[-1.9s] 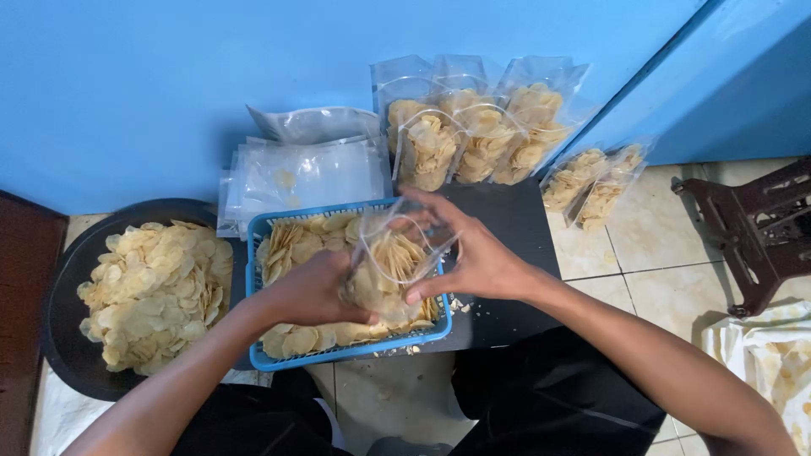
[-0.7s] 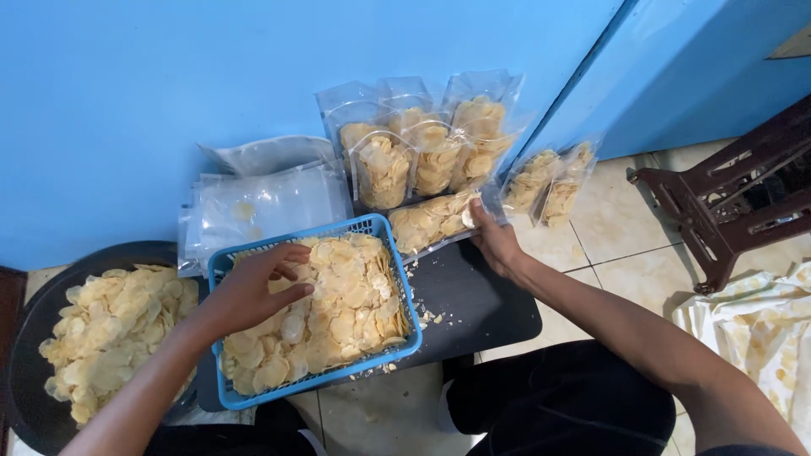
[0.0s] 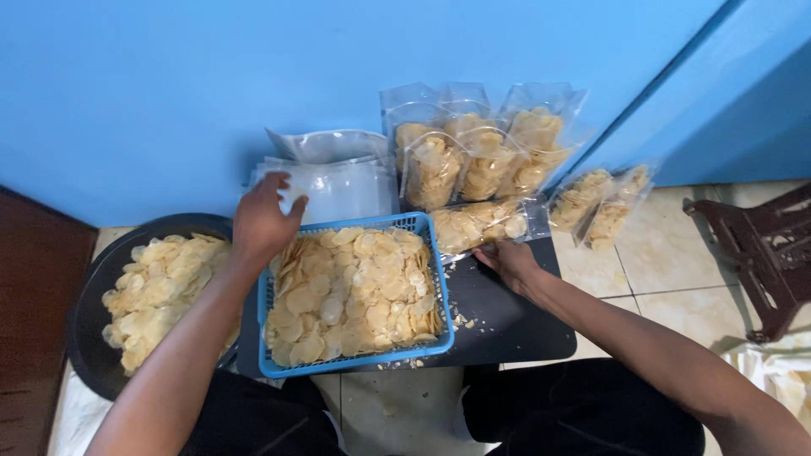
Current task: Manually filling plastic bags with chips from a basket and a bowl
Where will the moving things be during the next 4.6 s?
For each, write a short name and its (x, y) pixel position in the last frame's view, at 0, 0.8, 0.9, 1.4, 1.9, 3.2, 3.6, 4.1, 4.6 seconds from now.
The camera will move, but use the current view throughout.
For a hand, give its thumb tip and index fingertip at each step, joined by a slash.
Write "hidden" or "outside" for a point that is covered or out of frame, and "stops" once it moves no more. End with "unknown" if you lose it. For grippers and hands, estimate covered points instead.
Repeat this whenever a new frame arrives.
clear plastic zip pouch: (326, 193) (278, 168) (261, 161) (323, 242) (310, 272) (329, 250) (338, 250) (319, 261) (321, 259)
left hand: (300, 194)/(287, 176) (219, 183)/(216, 182) (198, 173)/(195, 181) (307, 266)/(253, 208) (355, 303)/(322, 218) (363, 292)/(349, 209) (341, 293)/(329, 206) (378, 311)/(370, 221) (363, 287)/(336, 202)
right hand: (493, 238)/(494, 244) (499, 250)/(519, 256) (464, 232)/(477, 232) (384, 235)/(378, 231) (349, 254)/(353, 256) (369, 231)/(349, 226) (389, 219)/(356, 225) (358, 248)/(336, 247) (362, 252)/(333, 220)

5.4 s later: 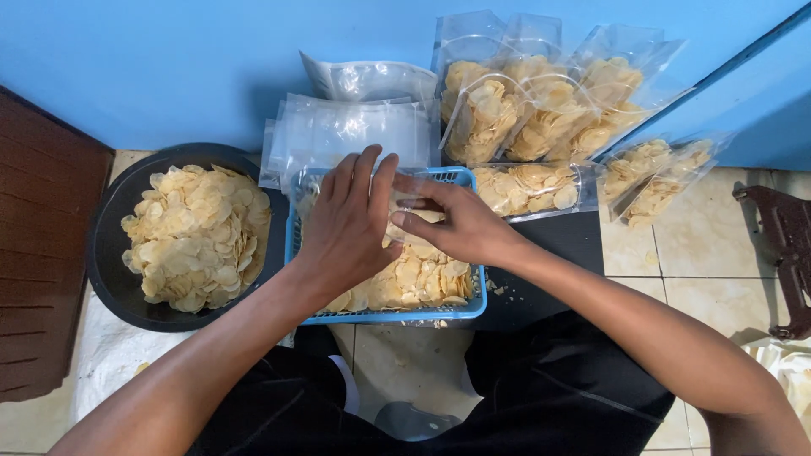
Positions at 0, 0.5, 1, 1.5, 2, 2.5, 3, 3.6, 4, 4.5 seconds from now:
clear plastic zip pouch: (374, 208) (352, 198) (346, 200) (366, 208) (372, 207) (385, 206) (380, 203) (377, 204) (388, 207) (386, 215)
pale yellow chip: hidden hidden hidden (436, 212) (432, 191) hidden hidden hidden hidden hidden
pale yellow chip: hidden hidden hidden hidden hidden hidden hidden (441, 187) (406, 188) hidden
left hand: (393, 243)/(395, 156) (384, 236)/(331, 136) (375, 239)/(323, 132) (384, 255)/(353, 150) (390, 259)/(361, 150) (396, 256)/(374, 145) (394, 250)/(365, 142) (391, 254)/(363, 143) (399, 258)/(376, 148) (394, 266)/(378, 155)
right hand: (397, 214)/(386, 180) (456, 185)/(431, 184) (423, 217)/(403, 206) (443, 215)/(431, 198) (438, 197)/(438, 200) (426, 185)/(415, 152) (444, 215)/(425, 210) (437, 193)/(438, 186) (418, 198)/(411, 152) (437, 220)/(431, 209)

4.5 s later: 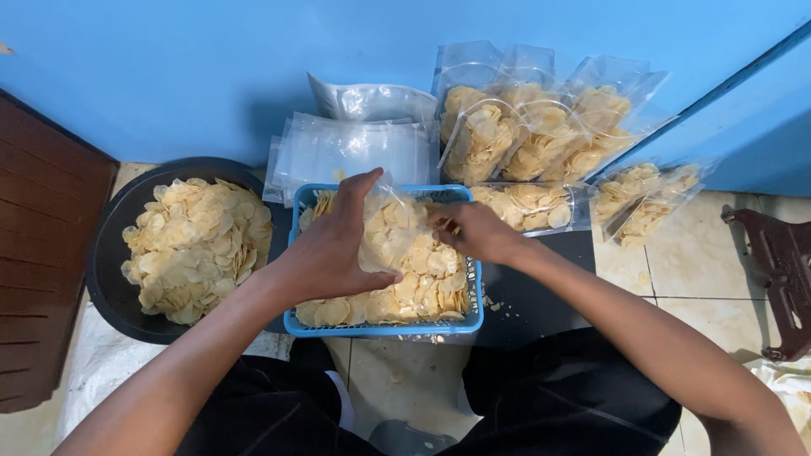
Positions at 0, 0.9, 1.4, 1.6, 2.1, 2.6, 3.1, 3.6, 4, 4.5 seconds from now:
pale yellow chip: hidden hidden (425, 220) (422, 207) (402, 217) hidden hidden hidden hidden hidden
pale yellow chip: hidden hidden hidden hidden hidden hidden hidden (427, 192) (400, 217) hidden
right hand: (437, 234)/(431, 224) (414, 239)/(415, 236) (432, 220)/(421, 213) (433, 207)/(429, 194) (422, 216)/(410, 192) (428, 245)/(414, 239) (423, 237)/(407, 234) (442, 201)/(435, 185) (432, 211)/(423, 199) (444, 241)/(434, 240)

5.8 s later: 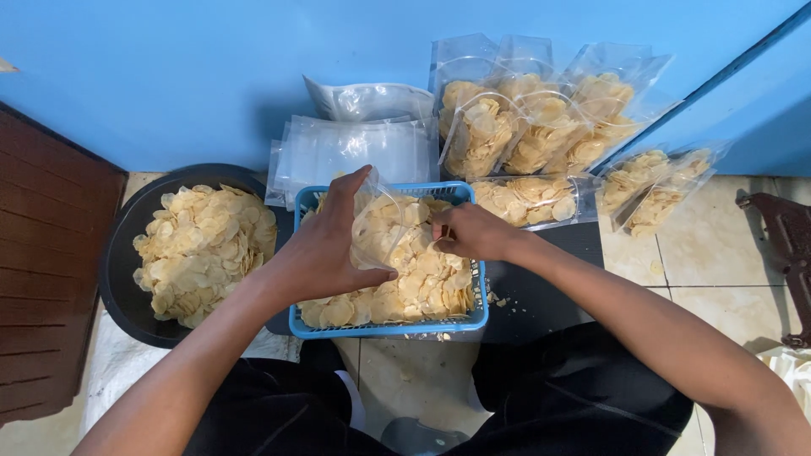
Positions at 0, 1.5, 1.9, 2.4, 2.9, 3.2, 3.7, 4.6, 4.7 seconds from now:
clear plastic zip pouch: (379, 227) (383, 226) (379, 226) (382, 226) (381, 226) (381, 226) (382, 226) (341, 199) (353, 202)
small bunch of pale yellow chips: hidden hidden hidden hidden hidden (447, 232) (440, 188) hidden hidden
left hand: (394, 273)/(371, 167) (399, 272)/(374, 166) (394, 273)/(371, 168) (397, 274)/(373, 167) (395, 273)/(373, 166) (395, 274)/(372, 166) (400, 275)/(377, 169) (394, 250)/(325, 130) (392, 247)/(333, 142)
right hand: (439, 245)/(431, 232) (434, 262)/(410, 238) (434, 241)/(424, 235) (434, 264)/(422, 259) (441, 233)/(439, 223) (444, 239)/(436, 222) (437, 195)/(442, 163) (440, 236)/(437, 228) (439, 263)/(426, 251)

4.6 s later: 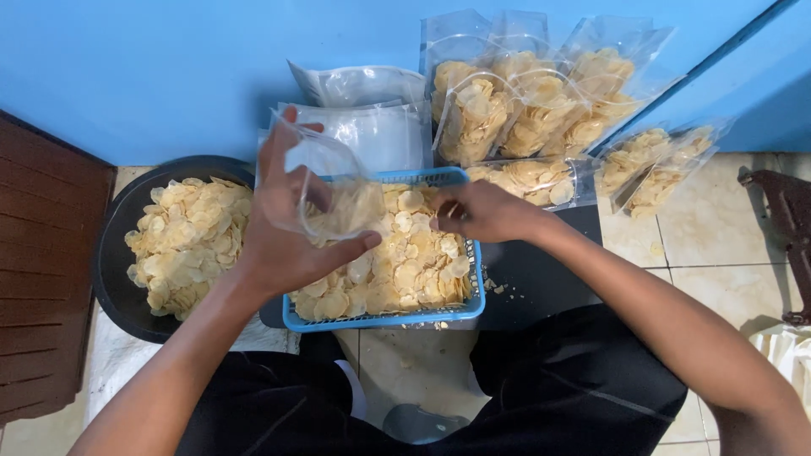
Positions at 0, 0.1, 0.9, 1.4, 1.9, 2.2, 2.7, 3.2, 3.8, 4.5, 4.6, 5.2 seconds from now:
clear plastic zip pouch: (327, 190) (340, 193) (351, 202) (352, 203) (358, 209) (361, 213) (371, 216) (364, 213) (362, 213) (363, 205) (361, 202) (381, 214)
pale yellow chip: hidden hidden hidden hidden hidden hidden hidden hidden hidden hidden (435, 235) (421, 188)
left hand: (384, 242)/(307, 117) (382, 239)/(317, 129) (383, 246)/(332, 142) (384, 251)/(333, 143) (383, 263)/(339, 145) (390, 267)/(344, 148) (395, 270)/(351, 151) (390, 268)/(346, 149) (387, 268)/(343, 150) (389, 258)/(343, 140) (386, 247)/(341, 136) (407, 250)/(361, 159)
right hand: (433, 225)/(431, 218) (433, 253)/(421, 241) (436, 240)/(424, 245) (436, 244)/(427, 232) (462, 212)/(449, 216) (430, 170)/(427, 168) (434, 173)/(427, 147) (465, 277)/(446, 264) (457, 238)/(445, 242) (448, 241)/(442, 237) (439, 235)/(434, 229) (427, 198)/(432, 188)

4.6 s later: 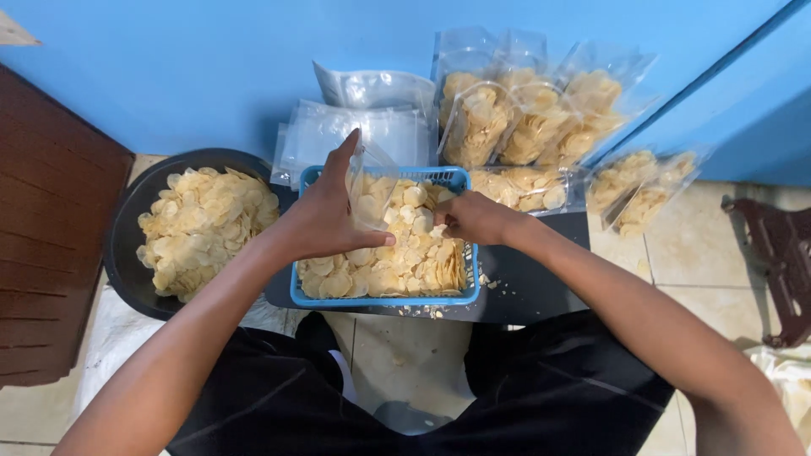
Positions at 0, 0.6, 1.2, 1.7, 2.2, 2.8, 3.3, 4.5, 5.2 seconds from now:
clear plastic zip pouch: (371, 191) (390, 204) (385, 208) (382, 218) (370, 235) (363, 215) (356, 215) (371, 222) (364, 228)
pale yellow chip: (438, 229) (430, 180) hidden hidden hidden hidden hidden hidden hidden
left hand: (394, 236)/(354, 125) (413, 241)/(372, 149) (411, 245)/(350, 146) (426, 264)/(358, 181) (409, 261)/(349, 195) (389, 242)/(344, 187) (374, 252)/(335, 152) (376, 253)/(349, 174) (371, 257)/(343, 173)
right hand: (443, 229)/(438, 223) (436, 189)/(441, 180) (399, 181)/(380, 166) (392, 212)/(400, 210) (377, 240)/(382, 239) (342, 270)/(352, 250) (431, 170)/(427, 167) (423, 213)/(433, 200) (441, 206)/(427, 203)

